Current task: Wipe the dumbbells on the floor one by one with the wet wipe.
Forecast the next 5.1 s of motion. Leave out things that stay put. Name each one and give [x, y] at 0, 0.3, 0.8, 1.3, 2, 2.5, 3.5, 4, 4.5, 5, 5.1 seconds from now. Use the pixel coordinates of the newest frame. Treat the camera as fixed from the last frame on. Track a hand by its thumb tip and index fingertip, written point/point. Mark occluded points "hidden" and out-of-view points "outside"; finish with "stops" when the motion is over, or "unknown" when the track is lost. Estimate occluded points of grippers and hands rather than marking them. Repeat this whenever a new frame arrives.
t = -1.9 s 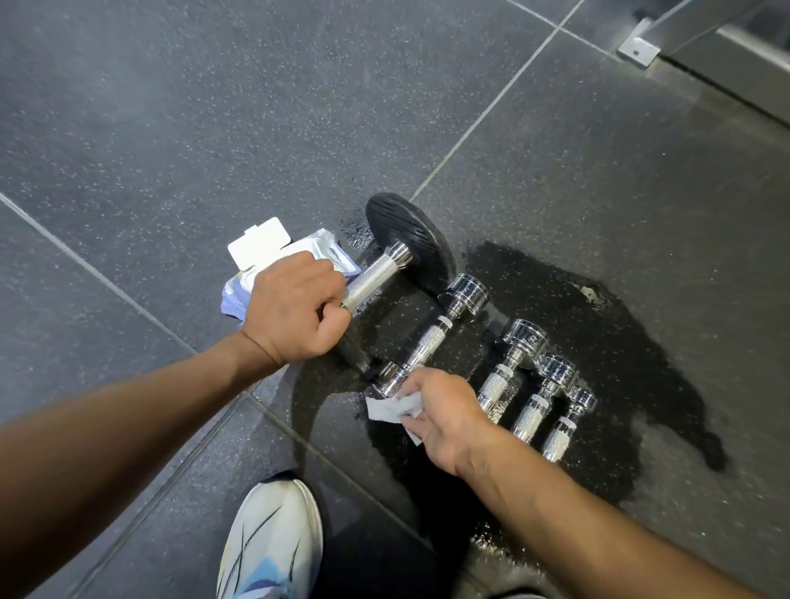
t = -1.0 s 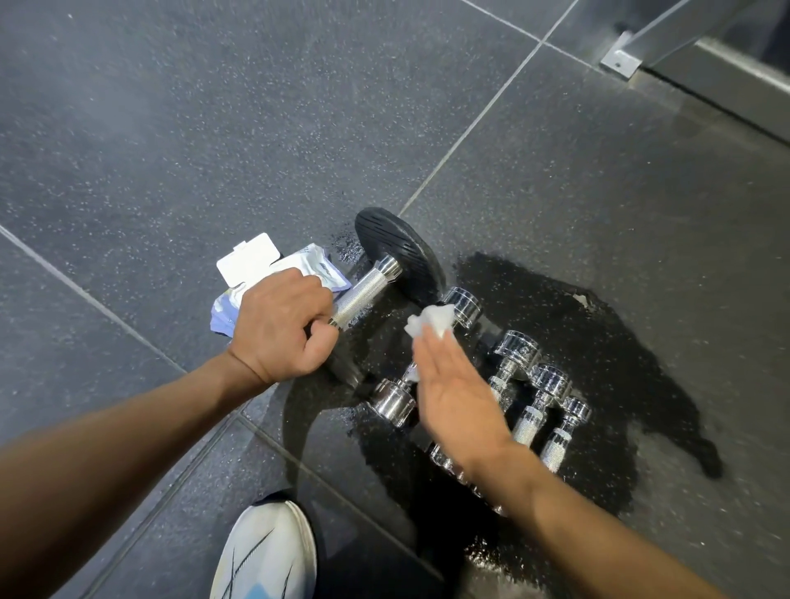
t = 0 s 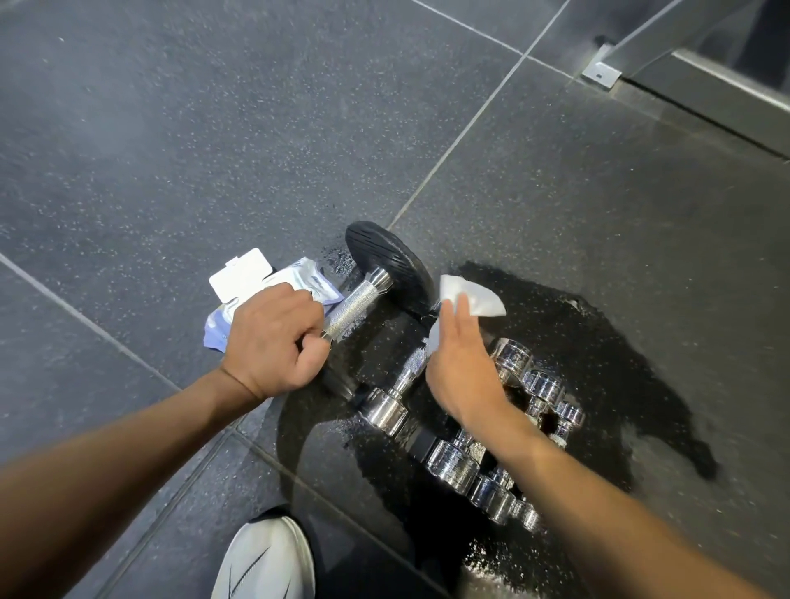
white wet wipe: [469, 299] [459, 293] [461, 300] [430, 339] [419, 379] [428, 363] [418, 352] [419, 364] [419, 379] [429, 360] [421, 377]
large chrome dumbbell: [416, 362] [418, 365] [428, 374] [435, 383] [438, 378] [438, 379] [428, 372] stops
left hand: [311, 330]/[303, 338] [315, 332]/[306, 341] [318, 333]/[307, 344] [316, 329]/[305, 342] [320, 331]/[308, 346] [347, 344]/[321, 347] [371, 441]/[368, 382] [379, 439]/[373, 379] [384, 436]/[370, 381] [385, 420]/[358, 377] [389, 423]/[361, 378]
right hand: [437, 369]/[454, 363] [438, 329]/[451, 294] [454, 340]/[447, 298] [428, 372]/[433, 363] [425, 432]/[410, 385] [426, 412]/[421, 365] [454, 384]/[426, 340] [465, 393]/[407, 355] [443, 383]/[409, 355] [422, 414]/[396, 395] [428, 395]/[402, 375]

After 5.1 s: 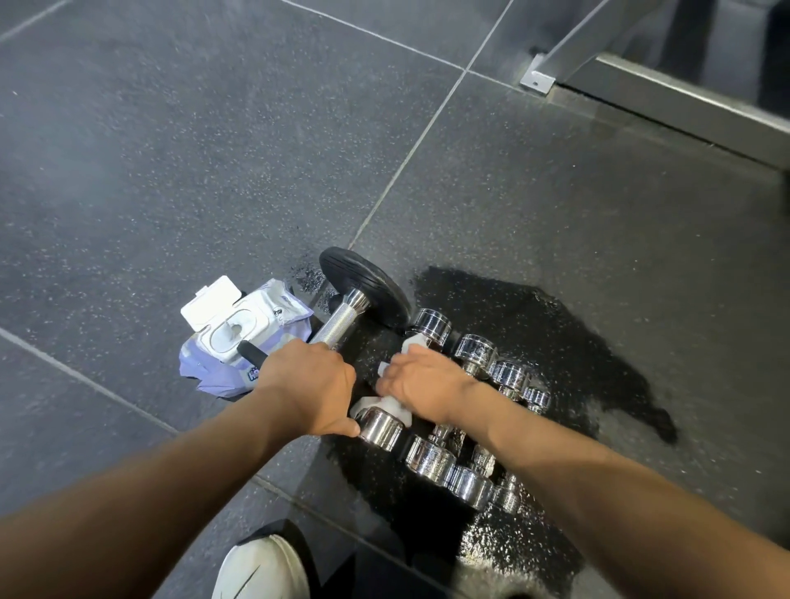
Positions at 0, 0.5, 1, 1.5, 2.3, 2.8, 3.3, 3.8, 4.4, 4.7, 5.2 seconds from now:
white wet wipe: [395, 380] [404, 382] [401, 379] [401, 380] [408, 361] [405, 369] [401, 378] [373, 377] [389, 339] [531, 296] [472, 352]
left hand: [364, 426]/[335, 388] [367, 421]/[330, 383] [367, 420]/[332, 382] [368, 416]/[332, 383] [368, 415]/[327, 384] [367, 415]/[329, 378] [367, 413]/[330, 374] [368, 409]/[325, 375] stops
right hand: [403, 396]/[376, 381] [428, 377]/[394, 350] [418, 382]/[394, 356] [410, 372]/[388, 357] [384, 399]/[370, 390] [399, 404]/[377, 399] [437, 366]/[423, 370] [393, 360]/[380, 360] [410, 323]/[399, 318] [561, 292]/[557, 288] [457, 399]/[446, 368]

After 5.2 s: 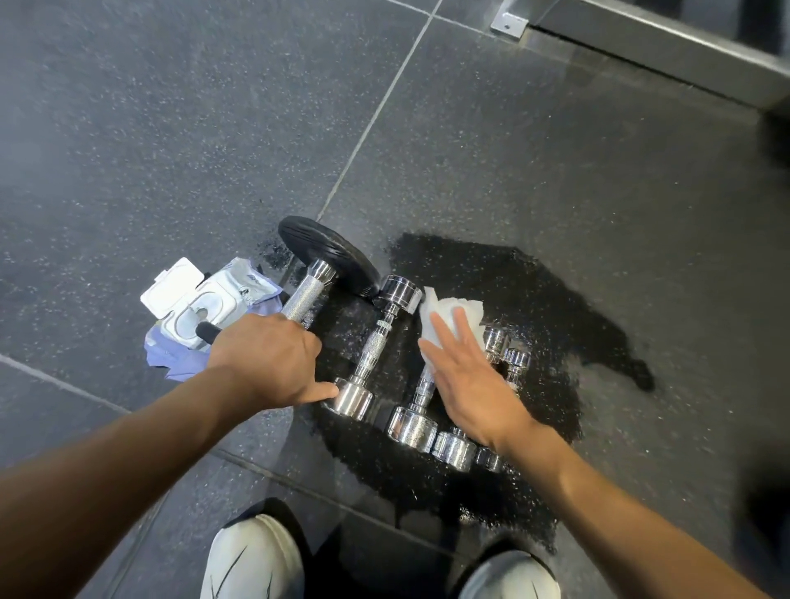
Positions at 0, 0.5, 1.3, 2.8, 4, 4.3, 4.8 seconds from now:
white wet wipe: [449, 319] [421, 384] [374, 427] [397, 383] [434, 331] [448, 307] [406, 314]
large chrome dumbbell: [430, 375] [429, 374] [416, 367] stops
right hand: [436, 367]/[424, 337] [420, 426]/[407, 386] [385, 444]/[384, 395] [399, 385]/[394, 368] [447, 378]/[428, 330] [468, 338]/[459, 294] [435, 344]/[406, 317]

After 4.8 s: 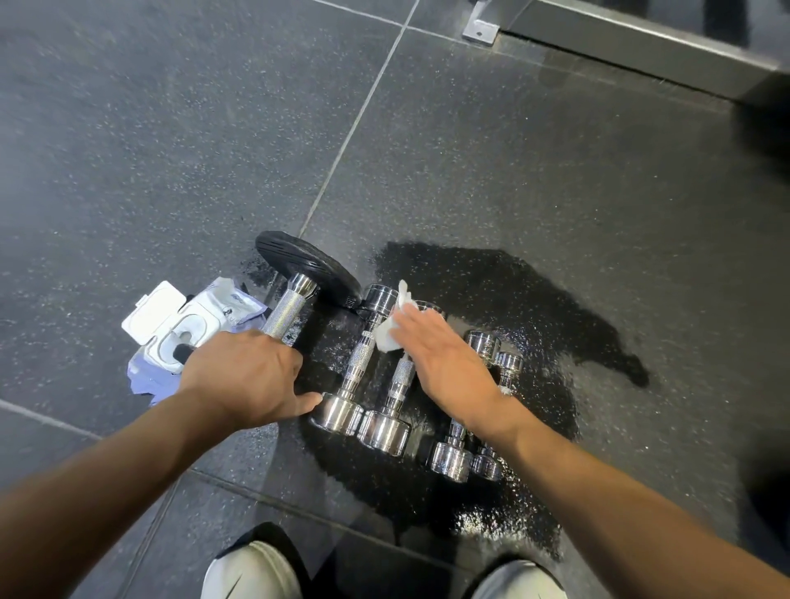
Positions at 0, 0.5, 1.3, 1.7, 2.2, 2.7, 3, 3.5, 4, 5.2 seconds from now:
white wet wipe: [394, 324] [395, 357] [412, 338] [418, 340] [391, 347] [417, 335] [421, 343] [407, 387] [396, 370] [393, 410]
right hand: [425, 353]/[393, 327] [438, 384]/[393, 352] [425, 361]/[418, 349] [426, 342]/[418, 342] [395, 387]/[384, 368] [412, 359]/[417, 337] [417, 347]/[407, 371] [413, 381]/[409, 396] [411, 383]/[395, 364] [397, 419]/[375, 408]

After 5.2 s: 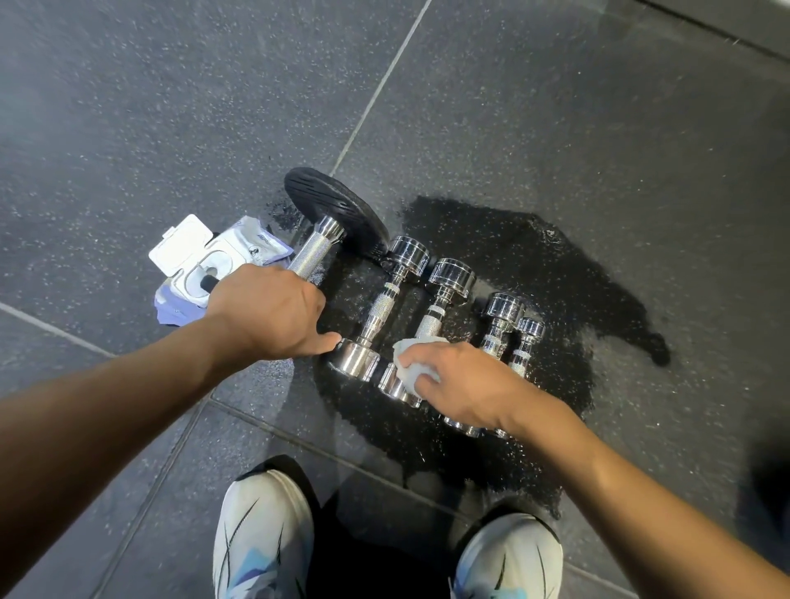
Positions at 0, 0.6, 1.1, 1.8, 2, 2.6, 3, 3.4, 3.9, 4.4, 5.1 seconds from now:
white wet wipe: [415, 362] [390, 358] [396, 363] [417, 375] [422, 374] [424, 371] [413, 327] [402, 340] [407, 331] [431, 332] [408, 333]
right hand: [418, 370]/[396, 358] [384, 358]/[382, 354] [394, 368]/[383, 348] [429, 358]/[422, 352] [433, 379]/[427, 351] [426, 368]/[420, 360] [439, 342]/[397, 324] [427, 370]/[380, 355] [430, 362]/[377, 345] [437, 380]/[421, 390] [414, 340]/[400, 324]

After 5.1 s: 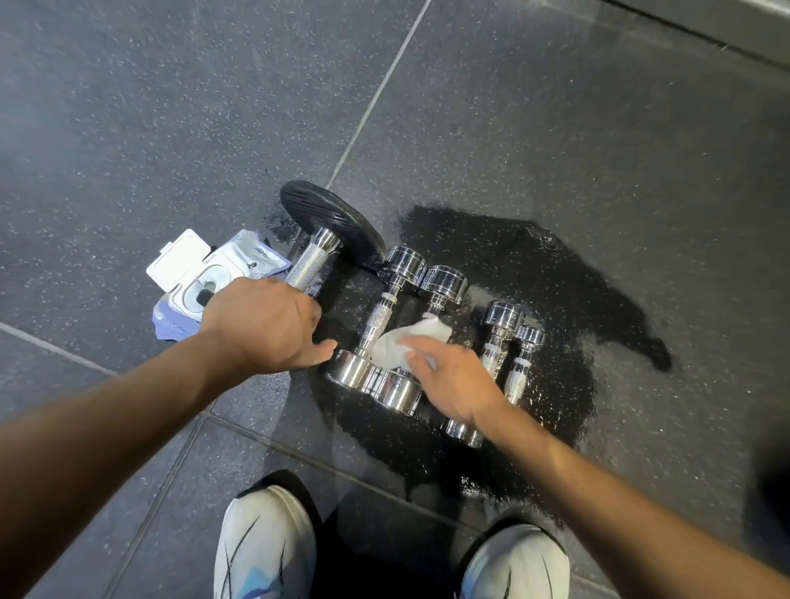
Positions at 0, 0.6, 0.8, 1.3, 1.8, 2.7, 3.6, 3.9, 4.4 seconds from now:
white wet wipe: [407, 343] [405, 356] [413, 361] [388, 348] [378, 344] [536, 293] [454, 415] [432, 410] [453, 363]
medium chrome dumbbell: [485, 372] [485, 372] [485, 372] [485, 372] [485, 372] [485, 372] [475, 368] [467, 363] [465, 364]
right hand: [414, 350]/[399, 335] [410, 361]/[393, 359] [422, 365]/[400, 361] [393, 372]/[387, 341] [387, 364]/[381, 334] [545, 315]/[531, 292] [465, 463]/[438, 425] [442, 462]/[430, 434] [482, 398]/[447, 373]

